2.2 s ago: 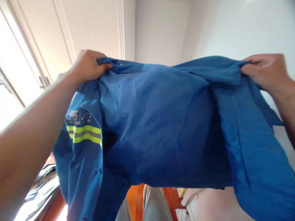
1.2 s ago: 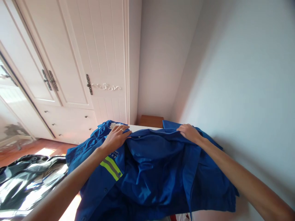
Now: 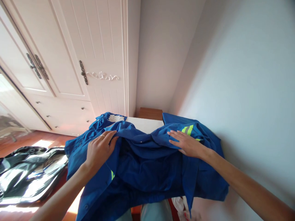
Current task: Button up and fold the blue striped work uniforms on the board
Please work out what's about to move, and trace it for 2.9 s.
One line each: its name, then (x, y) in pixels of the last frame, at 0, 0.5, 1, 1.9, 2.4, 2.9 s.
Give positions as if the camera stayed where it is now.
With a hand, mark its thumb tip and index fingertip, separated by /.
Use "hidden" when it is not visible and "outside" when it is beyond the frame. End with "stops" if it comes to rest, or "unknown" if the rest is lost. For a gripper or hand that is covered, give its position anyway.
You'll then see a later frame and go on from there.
blue work jacket with reflective stripes: (150, 165) (148, 164) (145, 164) (144, 171) (146, 172) (149, 160)
left hand: (116, 136)/(117, 133) (110, 134)/(113, 131) (105, 137)/(109, 136) (112, 145)/(113, 142) (103, 150)/(112, 145) (92, 133)/(100, 128)
right hand: (179, 148)/(168, 142) (167, 142)/(163, 138) (173, 132)/(172, 133) (172, 159)/(165, 138) (181, 142)/(177, 141) (204, 118)/(200, 118)

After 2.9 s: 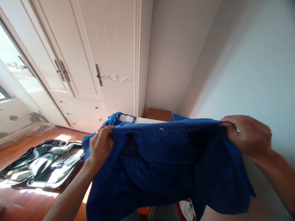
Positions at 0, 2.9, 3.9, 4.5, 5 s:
blue work jacket with reflective stripes: (161, 163) (161, 153) (160, 150) (162, 152) (168, 155)
right hand: (223, 122)/(218, 122) (166, 128)/(173, 124) (168, 121)/(170, 125) (167, 127)/(168, 129) (169, 127)/(169, 128)

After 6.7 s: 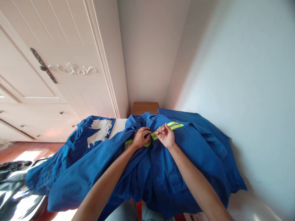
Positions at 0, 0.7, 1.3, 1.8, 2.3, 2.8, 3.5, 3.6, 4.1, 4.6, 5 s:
blue work jacket with reflective stripes: (154, 163) (154, 161) (152, 162) (153, 163) (154, 163) (154, 164) (155, 163) (155, 164) (157, 164) (157, 166) (155, 169)
left hand: (149, 135)/(152, 133) (156, 138)/(156, 136) (154, 139)/(155, 139) (153, 142)/(155, 143) (154, 143)/(156, 144) (154, 144)/(156, 145) (150, 137)/(152, 140) (150, 137)/(152, 140) (156, 140)/(157, 140) (156, 138)/(155, 137) (148, 137)/(147, 139)
right hand: (165, 123)/(165, 131) (162, 124)/(161, 135) (156, 128)/(156, 139) (155, 127)/(153, 139) (154, 128)/(154, 140) (153, 129)/(154, 141) (157, 126)/(158, 135) (158, 125)/(159, 134) (164, 125)/(164, 136) (164, 129)/(161, 138) (146, 150)/(147, 153)

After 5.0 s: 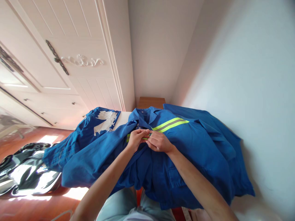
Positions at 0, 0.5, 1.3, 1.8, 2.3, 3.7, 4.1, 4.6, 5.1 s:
blue work jacket with reflective stripes: (154, 161) (154, 162) (153, 161) (153, 161) (154, 163) (154, 158) (153, 156) (154, 155) (151, 152)
left hand: (150, 130)/(149, 132) (148, 132)/(147, 133) (147, 134)/(147, 135) (144, 150)/(146, 149) (151, 146)/(152, 148) (150, 134)/(152, 136) (148, 136)/(154, 132) (151, 137)/(151, 132) (151, 130)/(149, 127)
right hand: (147, 143)/(148, 146) (147, 145)/(146, 148) (148, 141)/(145, 143) (152, 143)/(155, 137) (159, 137)/(157, 138) (153, 132)/(155, 134) (152, 131)/(154, 135) (155, 130)/(155, 132) (153, 132)/(150, 129)

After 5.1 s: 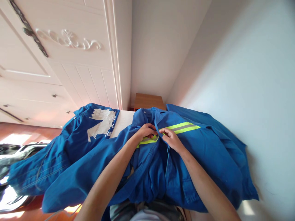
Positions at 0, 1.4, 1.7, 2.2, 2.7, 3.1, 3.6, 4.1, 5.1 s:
left hand: (159, 135)/(156, 131) (160, 135)/(161, 130) (157, 132)/(159, 131) (159, 128)/(158, 126) (160, 128)/(160, 126) (159, 128)/(159, 128) (159, 128)/(159, 127) (161, 129)/(159, 129) (161, 131)/(158, 128)
right hand: (162, 137)/(159, 134) (170, 134)/(164, 129) (169, 134)/(164, 129) (166, 134)/(163, 128) (167, 134)/(163, 127) (167, 133)/(163, 127) (165, 132)/(162, 126) (163, 132)/(161, 126) (161, 133)/(160, 128)

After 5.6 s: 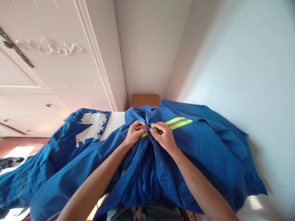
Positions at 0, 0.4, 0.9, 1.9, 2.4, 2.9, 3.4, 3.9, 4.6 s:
right hand: (151, 129)/(150, 125) (152, 129)/(150, 127) (152, 129)/(149, 128) (152, 131)/(151, 132) (151, 131)/(146, 124) (152, 132)/(148, 122) (152, 131)/(149, 120) (152, 131)/(146, 124) (152, 132)/(148, 123)

